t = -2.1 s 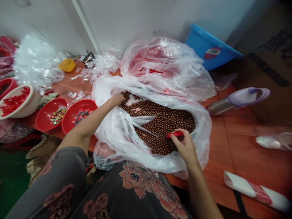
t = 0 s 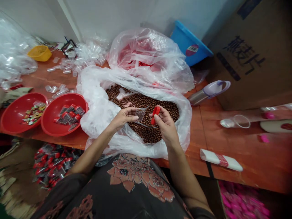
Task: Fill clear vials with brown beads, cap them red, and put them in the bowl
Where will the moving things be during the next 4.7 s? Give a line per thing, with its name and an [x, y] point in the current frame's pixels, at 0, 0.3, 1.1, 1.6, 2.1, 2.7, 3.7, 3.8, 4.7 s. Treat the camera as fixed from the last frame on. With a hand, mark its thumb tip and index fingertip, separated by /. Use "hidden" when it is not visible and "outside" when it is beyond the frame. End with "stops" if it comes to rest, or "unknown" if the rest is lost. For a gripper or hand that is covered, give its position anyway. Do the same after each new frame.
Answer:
clear plastic vial: [141, 113] [141, 116] [142, 123] [143, 125] [144, 126] [145, 126] [139, 131] stops
red plastic cap: [156, 113] [155, 114] [146, 119] [150, 118] [154, 119] [153, 120] [141, 123] stops
left hand: [139, 118]/[140, 110] [140, 121]/[141, 113] [141, 127]/[143, 119] [141, 129]/[145, 120] [143, 129]/[146, 121] [142, 131]/[146, 121] [138, 118]/[145, 118] [137, 116]/[146, 118] [133, 116]/[143, 117]
right hand: [155, 114]/[156, 105] [155, 114]/[156, 104] [148, 122]/[144, 115] [151, 122]/[152, 110] [154, 122]/[156, 111] [154, 124]/[154, 113] [135, 135]/[140, 120] [134, 136]/[138, 121] [133, 138]/[137, 121]

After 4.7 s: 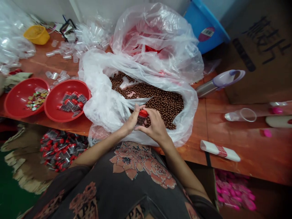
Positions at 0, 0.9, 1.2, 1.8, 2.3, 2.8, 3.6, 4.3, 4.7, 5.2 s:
clear plastic vial: hidden hidden hidden [123, 90] [123, 90] [130, 90] [133, 92] [136, 95] [147, 110] [160, 108]
white plastic bag of brown beads: [141, 102] [141, 102] [141, 102] [140, 93] [139, 95] [143, 104] [140, 97] stops
right hand: [136, 125]/[141, 109] [137, 122]/[134, 111] [144, 104]/[141, 95] [149, 76]/[149, 64] [161, 80]/[156, 76] [162, 77]/[161, 66] [161, 83]/[157, 81] [162, 102]/[159, 98] [171, 111]/[172, 107] [175, 111]/[179, 105]

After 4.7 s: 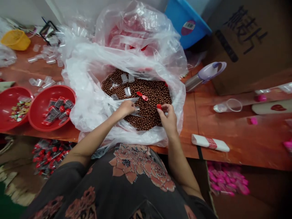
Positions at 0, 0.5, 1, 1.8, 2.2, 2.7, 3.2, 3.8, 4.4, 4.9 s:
clear plastic vial: [136, 111] [148, 108] [147, 110] [145, 111] [142, 113] [136, 121] [131, 123] [131, 124] [132, 127] [133, 126]
red plastic cap: [159, 107] [161, 111] [159, 116] [158, 113] [157, 114] [152, 115] [134, 118] stops
left hand: [136, 110]/[135, 111] [148, 110]/[146, 109] [147, 110]/[147, 111] [145, 113]/[145, 109] [141, 117]/[142, 112] [135, 124]/[139, 116] [131, 125]/[135, 119] [132, 124]/[136, 116] [134, 126]/[136, 119] [135, 126]/[132, 109]
right hand: [159, 109]/[160, 105] [162, 110]/[166, 103] [158, 118]/[161, 115] [160, 115]/[158, 109] [158, 116]/[157, 110] [151, 115]/[155, 108] [137, 121]/[134, 117] [138, 124]/[134, 120] [139, 120]/[139, 113] [129, 131]/[133, 114]

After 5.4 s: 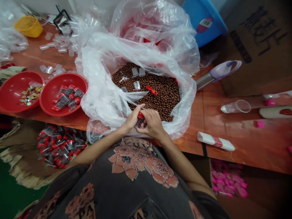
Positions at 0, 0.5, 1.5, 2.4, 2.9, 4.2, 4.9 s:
clear plastic vial: [137, 85] [137, 85] [147, 101] [159, 100] [153, 104] [143, 111] [142, 114]
red plastic cap: [152, 90] [152, 90] [176, 103] [174, 112] [164, 102] [149, 107] [146, 108]
right hand: [137, 125]/[137, 110] [152, 111]/[153, 101] [171, 107]/[173, 105] [170, 110]/[173, 110] [166, 105]/[166, 100] [152, 113]/[155, 100] [150, 105]/[148, 104]

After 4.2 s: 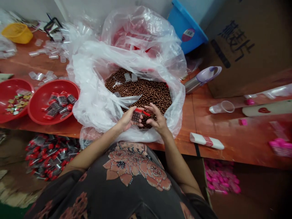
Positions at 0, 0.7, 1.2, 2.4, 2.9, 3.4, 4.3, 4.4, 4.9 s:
clear plastic vial: [136, 116] [136, 119] [136, 119] [131, 120] [127, 120] hidden hidden hidden hidden
red plastic cap: [141, 112] [138, 113] [137, 114] [130, 113] [127, 113] hidden hidden hidden hidden
clear plastic vial: [128, 77] [128, 77] [128, 77] [128, 77] [128, 77] [128, 77] [132, 83] [138, 96] [146, 99]
left hand: [136, 107]/[144, 110] [136, 107]/[144, 112] [135, 105]/[144, 111] [128, 107]/[134, 107] [127, 107]/[133, 108] [44, 78]/[56, 82] [131, 87]/[132, 83] [136, 97]/[137, 95] [146, 102]/[146, 103]
right hand: [145, 118]/[147, 105] [142, 110]/[140, 109] [137, 119]/[135, 110] [127, 122]/[129, 108] [124, 125]/[126, 110] [139, 113]/[140, 100] [164, 86]/[164, 82] [162, 88]/[162, 85] [164, 88]/[163, 82]

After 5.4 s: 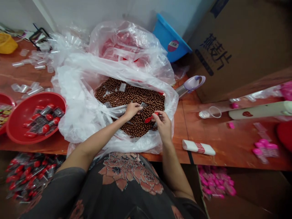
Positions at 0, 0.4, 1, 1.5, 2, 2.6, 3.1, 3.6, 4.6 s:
clear plastic vial: [142, 106] [142, 108] [136, 115] [142, 112] [143, 114] [136, 119] [132, 124] [130, 126] [124, 137]
red plastic cap: [153, 117] [147, 125] [157, 117] [161, 117] [160, 118] [154, 116] [134, 117] [134, 118] [126, 128]
left hand: [143, 108]/[142, 108] [144, 110]/[142, 108] [137, 116]/[136, 115] [141, 113]/[142, 111] [143, 115]/[143, 111] [135, 121]/[136, 115] [134, 127]/[136, 120] [133, 129]/[136, 122] [123, 119]/[129, 123]
right hand: [154, 114]/[154, 111] [147, 125]/[146, 124] [154, 121]/[155, 115] [158, 121]/[160, 116] [156, 120]/[157, 116] [149, 119]/[151, 114] [138, 123]/[136, 116] [135, 128]/[134, 118] [122, 138]/[124, 123]

